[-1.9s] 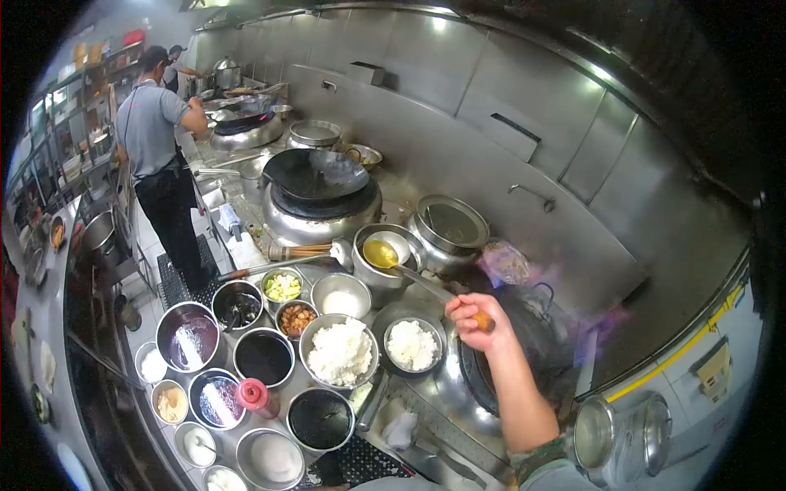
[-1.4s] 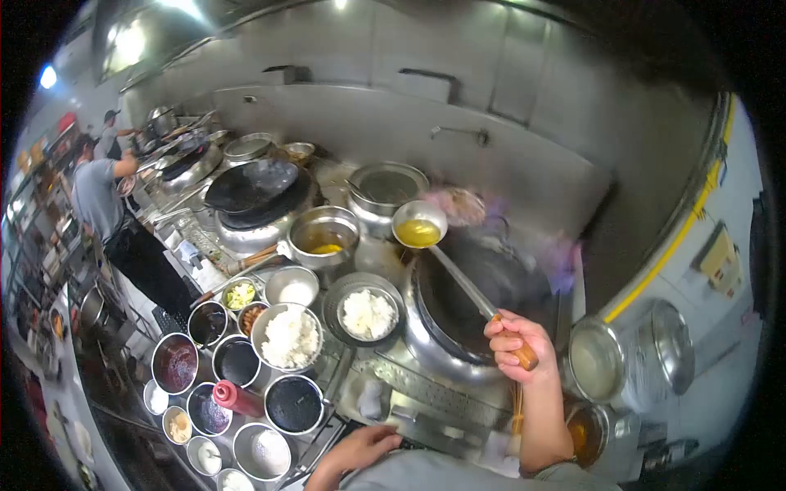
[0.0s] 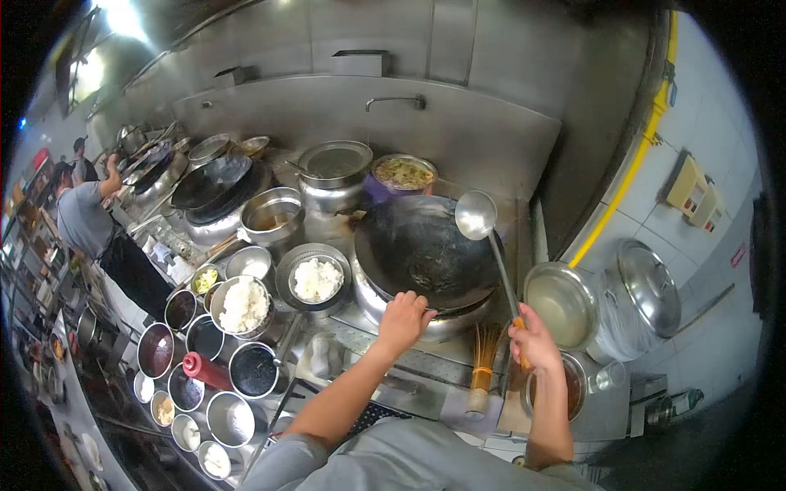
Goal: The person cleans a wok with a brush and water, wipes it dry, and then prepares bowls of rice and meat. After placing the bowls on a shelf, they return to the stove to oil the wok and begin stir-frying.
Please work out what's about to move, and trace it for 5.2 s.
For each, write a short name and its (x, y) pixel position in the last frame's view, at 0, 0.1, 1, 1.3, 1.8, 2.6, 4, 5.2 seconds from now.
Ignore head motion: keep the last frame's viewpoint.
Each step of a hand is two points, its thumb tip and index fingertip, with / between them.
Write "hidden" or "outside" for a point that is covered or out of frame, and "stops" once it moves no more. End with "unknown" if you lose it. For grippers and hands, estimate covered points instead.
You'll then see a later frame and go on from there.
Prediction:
long steel ladle with wooden handle: (497, 258) (485, 249) (249, 222) (248, 222) (297, 225) (466, 246) (288, 228) hidden
left hand: (433, 317)/(425, 307) (431, 318)/(425, 302) (219, 401)/(220, 384) (210, 389)/(210, 374) (225, 385)/(227, 370) (297, 398)/(297, 380) (247, 426)/(240, 409) (379, 400)/(380, 380)
right hand: (514, 332)/(521, 306) (506, 321)/(510, 295) (263, 237)/(264, 236) (270, 225)/(271, 229) (335, 257)/(331, 256) (473, 288)/(478, 276) (309, 276)/(312, 249) (568, 350)/(570, 325)

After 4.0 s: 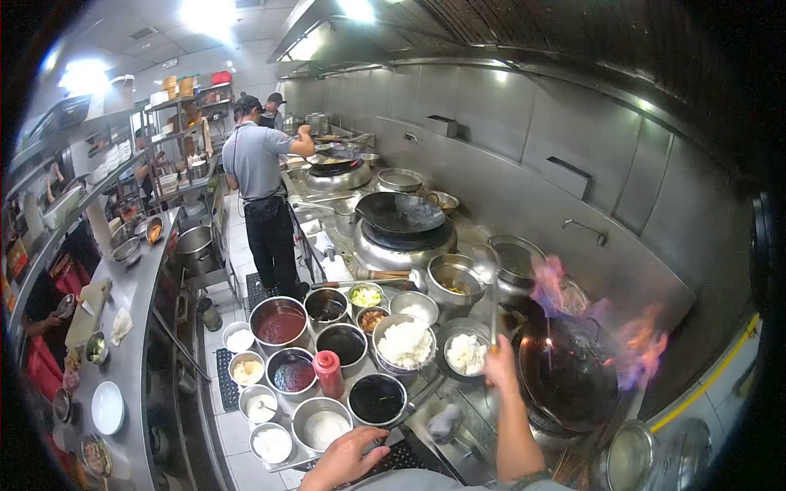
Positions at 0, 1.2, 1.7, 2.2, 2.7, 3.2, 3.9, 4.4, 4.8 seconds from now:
left hand: (390, 452)/(390, 434) (507, 474)/(512, 460) outside outside outside unknown
right hand: (491, 354)/(502, 334) outside/(635, 473) (458, 489)/(448, 474) (254, 482)/(256, 487) unknown

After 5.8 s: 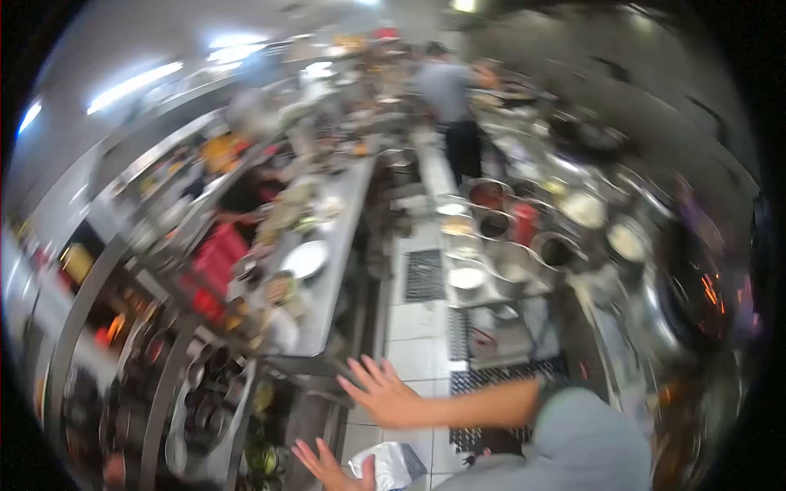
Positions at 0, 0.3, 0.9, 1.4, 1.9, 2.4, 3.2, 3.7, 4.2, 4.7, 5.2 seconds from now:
left hand: (368, 452)/(322, 435) (351, 439)/(299, 427) (472, 406)/(438, 381) (308, 385)/(242, 396) (400, 403)/(333, 406) (407, 432)/(336, 433) (472, 458)/(463, 445) (430, 415)/(429, 399) (497, 402)/(496, 385) (553, 389)/(552, 377) (442, 408)/(432, 410)
right hand: (372, 406)/(346, 378) (360, 397)/(326, 357) (367, 336)/(365, 292) (387, 438)/(371, 395) (419, 311)/(435, 252) (515, 417)/(528, 383) (489, 385)/(492, 355) (542, 428)/(548, 427) (569, 408)/(573, 401) unknown

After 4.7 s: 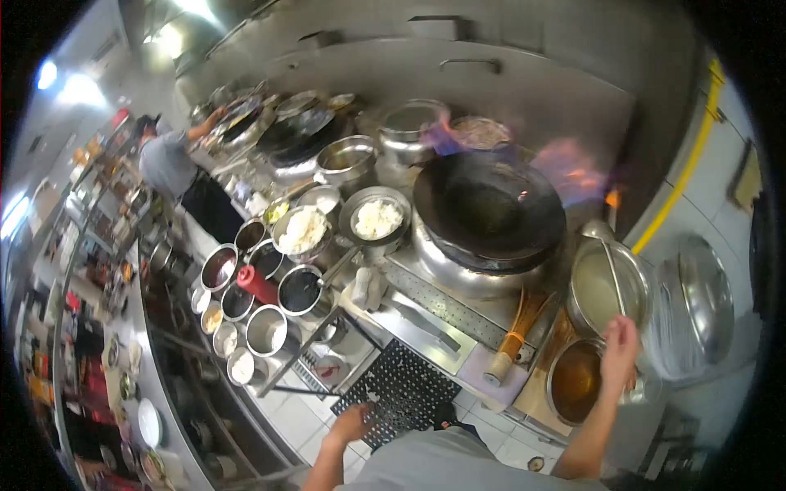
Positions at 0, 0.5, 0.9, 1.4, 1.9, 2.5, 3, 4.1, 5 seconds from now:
left hand: (378, 422)/(371, 408) (328, 467)/(326, 471) (329, 490)/outside (324, 424)/(325, 425) (425, 351)/(431, 352) stops
right hand: (616, 323)/(616, 318) (337, 415)/(337, 400) (283, 397)/(284, 385) (365, 400)/(370, 389) (433, 349)/(439, 340) (440, 280)/(444, 272) (439, 247)/(445, 241) (441, 224)/(451, 223) (439, 236)/(449, 235)

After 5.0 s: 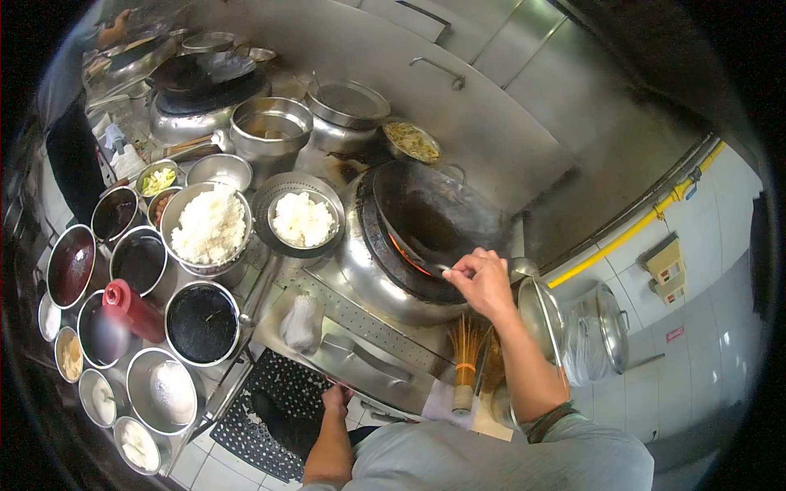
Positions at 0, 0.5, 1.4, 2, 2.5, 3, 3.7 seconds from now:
long steel ladle with wooden handle: (544, 313) (544, 313) (541, 317) (540, 315) (568, 258) (430, 101) hidden
red burner control lever: (336, 388) (357, 387) (365, 383) hidden hidden hidden hidden
left hand: (341, 380)/(345, 382) (343, 375)/(346, 378) (345, 375)/(347, 377) (320, 401)/(318, 394) (244, 474)/(241, 484) outside unknown
right hand: (448, 274)/(458, 275) (544, 310)/(544, 309) (572, 361)/(571, 365) (558, 367)/(563, 369) (558, 321)/(553, 322) (325, 422)/(323, 423) unknown

